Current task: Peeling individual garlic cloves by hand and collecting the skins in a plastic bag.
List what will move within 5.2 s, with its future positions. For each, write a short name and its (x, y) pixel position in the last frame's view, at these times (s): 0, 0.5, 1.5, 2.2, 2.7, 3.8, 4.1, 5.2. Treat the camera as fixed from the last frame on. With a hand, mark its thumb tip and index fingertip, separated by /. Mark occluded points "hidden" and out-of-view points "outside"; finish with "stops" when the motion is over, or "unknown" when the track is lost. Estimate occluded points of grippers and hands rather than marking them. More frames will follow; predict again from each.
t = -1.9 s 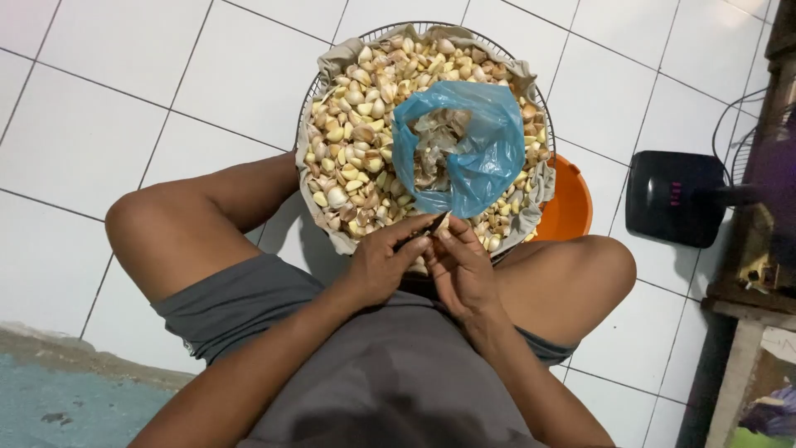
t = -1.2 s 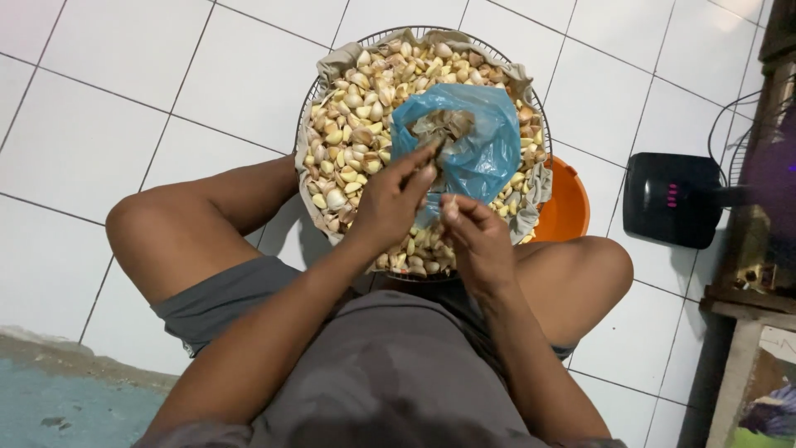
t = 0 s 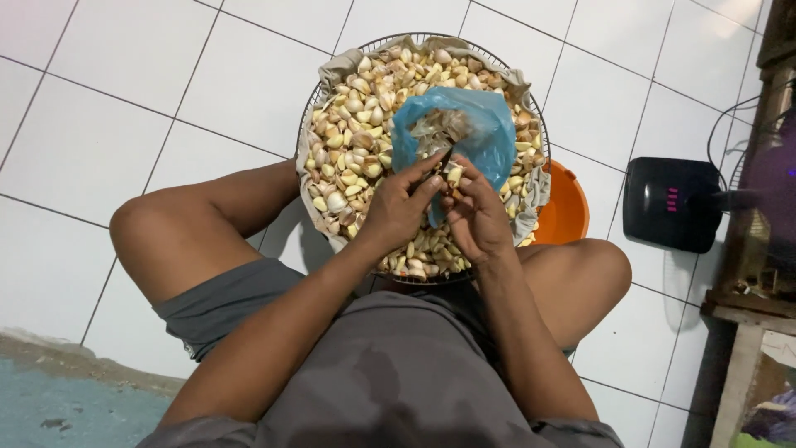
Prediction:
small dark paring knife: (440, 165) (425, 154) (436, 158) (436, 168) (433, 183) (442, 217) (425, 164) (432, 175)
garlic clove: (454, 175) (461, 171) (519, 209) hidden hidden hidden hidden hidden
garlic clove: hidden hidden hidden hidden hidden (463, 198) (454, 188) (448, 174)
left hand: (433, 175)/(439, 149) (423, 167)/(423, 140) (427, 174)/(429, 162) (427, 185)/(423, 148) (431, 192)/(439, 165) (451, 222)/(463, 191) (426, 179)/(426, 149) (424, 184)/(434, 165)
right hand: (461, 182)/(457, 160) (463, 176)/(468, 163) (520, 214)/(533, 186) (468, 239)/(466, 225) (477, 230)/(481, 224) (480, 199)/(465, 184) (466, 192)/(454, 171) (456, 183)/(452, 163)

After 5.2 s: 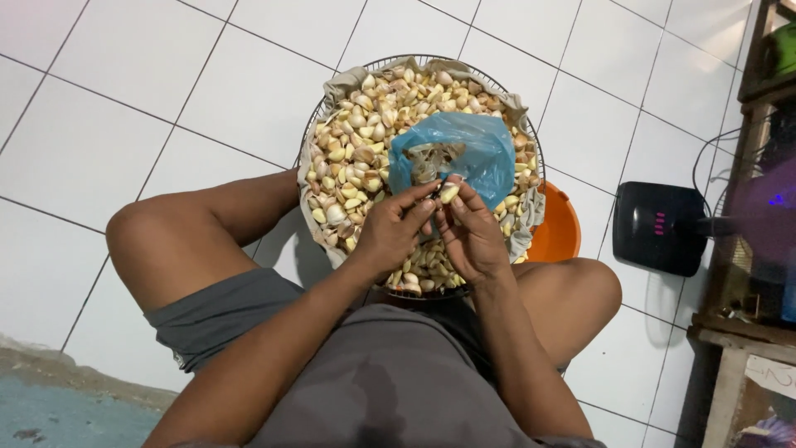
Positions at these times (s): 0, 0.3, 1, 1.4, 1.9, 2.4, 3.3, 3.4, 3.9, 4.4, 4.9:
small dark paring knife: (434, 193) (427, 188) (428, 183) (429, 179) (436, 193) (431, 196) (443, 252) (442, 249) (445, 233) (432, 210) (437, 223)
garlic clove: (449, 193) (450, 195) (566, 214) hidden hidden hidden hidden hidden hidden hidden hidden
garlic clove: hidden hidden hidden hidden hidden hidden (458, 241) (457, 238) (453, 230) (451, 222) (446, 228)
left hand: (426, 201)/(436, 183) (421, 195)/(424, 176) (422, 196)/(405, 169) (424, 195)/(417, 170) (434, 204)/(436, 179) (428, 209)/(430, 180) (448, 260)/(457, 226) (447, 258)/(456, 224) (442, 240)/(453, 214) (432, 221)/(437, 191) (430, 232)/(441, 216)
right hand: (457, 202)/(452, 183) (457, 199)/(458, 180) (583, 210)/(586, 202) (504, 231)/(503, 221) (503, 228)/(505, 214) (478, 239)/(480, 233) (457, 250)/(465, 233) (456, 248)/(466, 231) (453, 239)/(463, 234) (449, 229)/(458, 210) (449, 235)/(453, 223)

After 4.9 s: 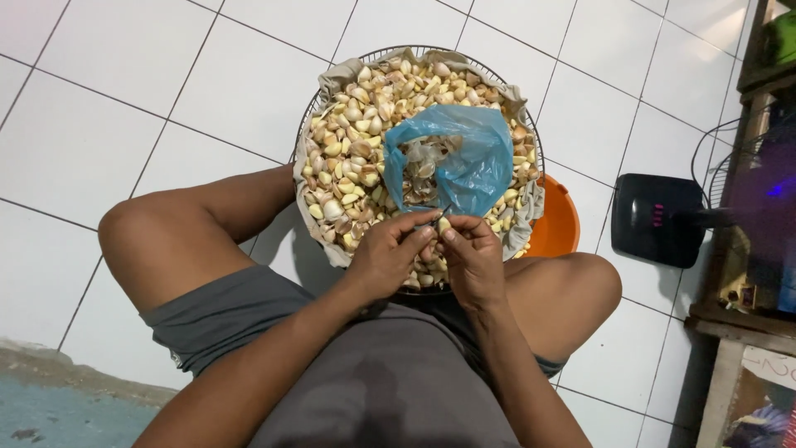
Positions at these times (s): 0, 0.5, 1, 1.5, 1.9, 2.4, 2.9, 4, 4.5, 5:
small dark paring knife: (434, 220) (432, 218) (413, 205) (424, 171) (427, 174) (425, 178) (423, 181) (429, 248) (416, 198) (421, 187)
garlic clove: (444, 225) (451, 227) (459, 239) hidden hidden hidden hidden hidden hidden hidden
garlic clove: hidden hidden hidden hidden hidden hidden hidden (442, 252) (455, 253) (555, 249)
left hand: (427, 230)/(438, 213) (427, 227)/(433, 201) (419, 207)/(425, 181) (421, 182)/(415, 167) (424, 185)/(414, 151) (416, 188)/(430, 163) (415, 194)/(420, 159) (430, 258)/(443, 233) (415, 210)/(412, 176) (415, 194)/(413, 161)
right hand: (447, 233)/(450, 220) (450, 235)/(450, 220) (473, 239)/(459, 218) (525, 234)/(532, 221) (412, 255)/(415, 261) (418, 257)/(420, 253) (417, 267)/(414, 253) (447, 259)/(444, 244) (469, 256)/(450, 229) (560, 229)/(555, 216)

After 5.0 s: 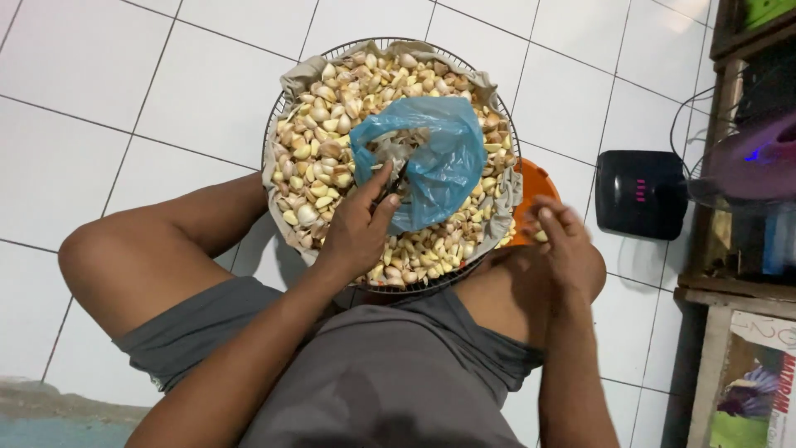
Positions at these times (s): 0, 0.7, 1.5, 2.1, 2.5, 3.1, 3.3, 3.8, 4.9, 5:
small dark paring knife: (394, 182) (389, 193) (375, 190) (374, 198) (392, 203) (382, 203) (381, 204) (383, 204) (380, 257) (389, 242)
garlic clove: hidden hidden (388, 266) (510, 225) hidden hidden hidden hidden hidden hidden
left hand: (388, 189)/(385, 155) (388, 204)/(393, 169) (373, 208)/(377, 174) (371, 212)/(377, 182) (390, 219)/(394, 184) (382, 214)/(387, 182) (381, 216)/(386, 184) (383, 215)/(387, 179) (402, 179)/(400, 166) (415, 192)/(412, 176)
right hand: (544, 212)/(539, 199) (389, 265)/(392, 252) (397, 272)/(392, 259) (500, 224)/(506, 215) (411, 280)/(412, 265) (416, 267)/(415, 260) (482, 246)/(476, 235) (437, 228)/(444, 226) (458, 158)/(464, 160) (459, 160)/(463, 150)

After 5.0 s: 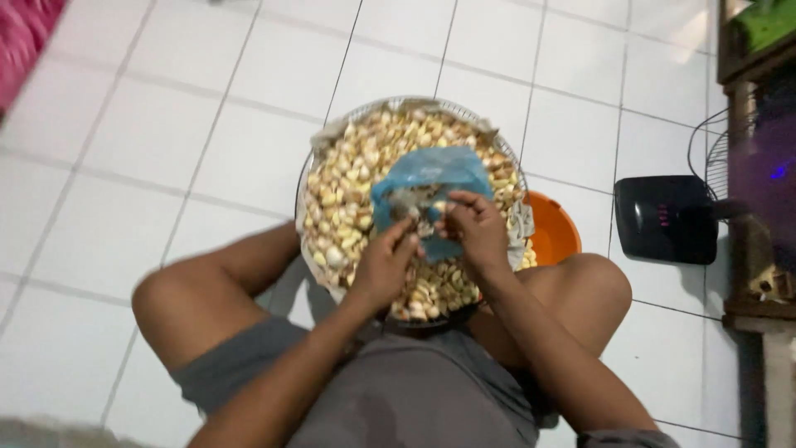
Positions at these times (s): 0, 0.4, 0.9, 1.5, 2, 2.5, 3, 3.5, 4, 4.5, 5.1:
small dark paring knife: (391, 287) (421, 219) (434, 215) (428, 218) (423, 220) (419, 222) (418, 215) (426, 219) (430, 226) (412, 212) (405, 202)
garlic clove: (440, 207) (437, 193) (440, 201) (430, 212) (439, 210) (431, 213) (439, 219) (447, 221) (449, 218) (457, 226) hidden
left hand: (411, 238)/(409, 223) (421, 231)/(418, 195) (435, 221)/(438, 188) (401, 206)/(403, 191) (419, 231)/(426, 206) (412, 228)/(421, 213) (426, 227)/(418, 196) (420, 226)/(431, 210) (430, 235)/(439, 212) (413, 218)/(419, 194) (402, 216)/(404, 186)
right hand: (449, 206)/(453, 196) (443, 193)/(441, 186) (441, 201)/(438, 196) (433, 212)/(429, 205) (448, 207)/(447, 203) (442, 213)/(437, 206) (440, 226)/(443, 217) (452, 228)/(450, 212) (455, 225)/(450, 217) (467, 224)/(457, 213) (446, 269)/(445, 264)

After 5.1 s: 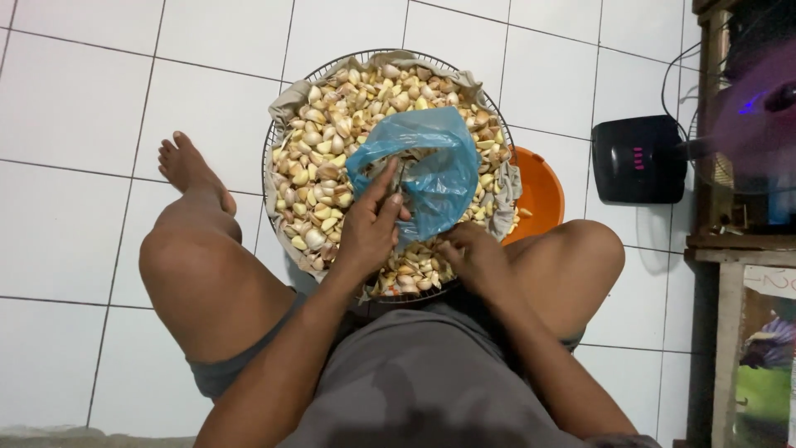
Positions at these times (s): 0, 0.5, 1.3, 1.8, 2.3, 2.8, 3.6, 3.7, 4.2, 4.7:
small dark paring knife: (397, 182) (402, 187) (423, 202) (407, 190) (429, 212) (422, 204) (412, 193) stops
garlic clove: hidden hidden hidden (473, 237) (482, 230) (442, 200) (426, 188) (423, 191) (426, 191) (429, 199)
left hand: (395, 196)/(394, 164) (398, 201)/(404, 172) (429, 209)/(422, 183) (411, 199)/(402, 165) (422, 230)/(429, 192) (414, 215)/(426, 182) (400, 204)/(412, 180) stops
right hand: (441, 247)/(440, 241) (439, 252)/(453, 241) (471, 230)/(470, 226) (478, 243)/(472, 226) (483, 228)/(484, 219) (450, 199)/(450, 197) (432, 190)/(432, 190) (429, 191)/(429, 188) (428, 198)/(438, 181) (428, 207)/(432, 191)

